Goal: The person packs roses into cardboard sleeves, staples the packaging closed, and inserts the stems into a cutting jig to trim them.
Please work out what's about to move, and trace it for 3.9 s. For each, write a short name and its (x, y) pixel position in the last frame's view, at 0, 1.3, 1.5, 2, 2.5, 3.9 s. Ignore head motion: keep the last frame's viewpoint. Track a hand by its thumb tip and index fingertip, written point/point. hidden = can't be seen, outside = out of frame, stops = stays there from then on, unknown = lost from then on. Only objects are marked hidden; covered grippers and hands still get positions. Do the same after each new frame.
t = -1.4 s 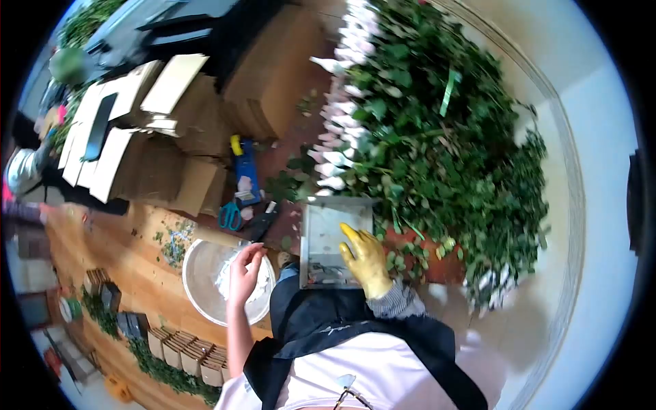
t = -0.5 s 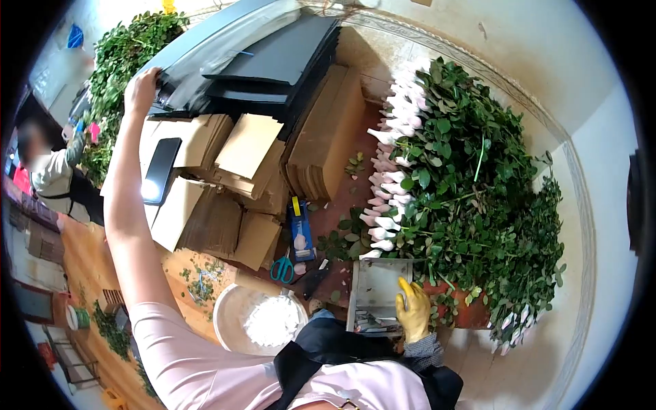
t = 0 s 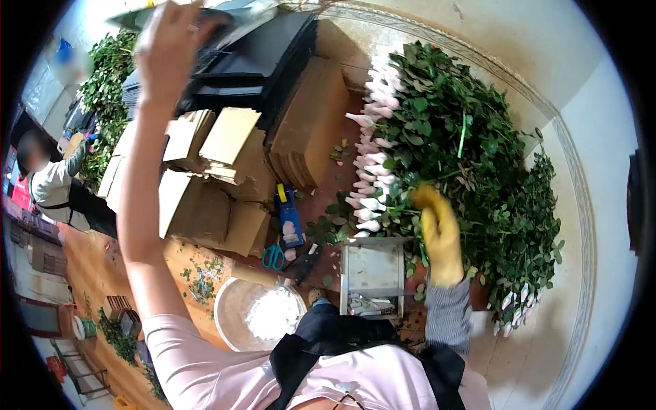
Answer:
dark gray corrugated wrapping sheet: (210, 26) (390, 267) (375, 268) (382, 288) (383, 258) (385, 270)
left hand: (206, 22)/(201, 7) (345, 260)/(343, 253) (356, 270)/(355, 267) (374, 285)/(374, 257) (373, 282)/(376, 255) (357, 258)/(356, 263)
right hand: (420, 216)/(424, 193) (432, 275)/(428, 263) (383, 273)/(384, 265) (368, 245)/(366, 233) (383, 301)/(376, 286) (384, 273)/(379, 258)

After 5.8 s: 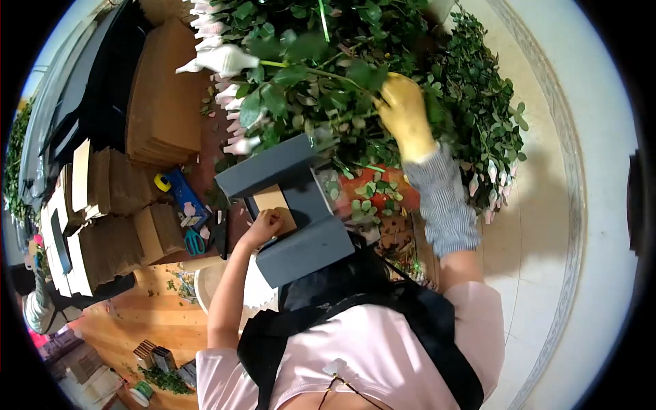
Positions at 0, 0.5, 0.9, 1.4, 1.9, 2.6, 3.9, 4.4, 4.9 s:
pale pink rose: (313, 72) (327, 210) (325, 211) (324, 212) (323, 211) hidden hidden hidden hidden
pale pink rose: hidden hidden hidden (298, 74) (300, 128) (326, 207) hidden hidden hidden
pale pink rose: hidden (319, 67) (319, 67) (319, 67) (319, 67) (319, 67) (332, 189) (319, 190) (312, 197)
pale pink rose: hidden (341, 110) (341, 110) (341, 110) (341, 110) (341, 110) (335, 126) (299, 98) (286, 97)
right hand: (378, 96)/(376, 84) (355, 204)/(349, 187) (333, 113)/(329, 106) (317, 77)/(311, 73) (316, 113)/(307, 110) (336, 83)/(328, 69) (341, 145)/(334, 138) (343, 106)/(339, 91) (335, 93)/(325, 81)

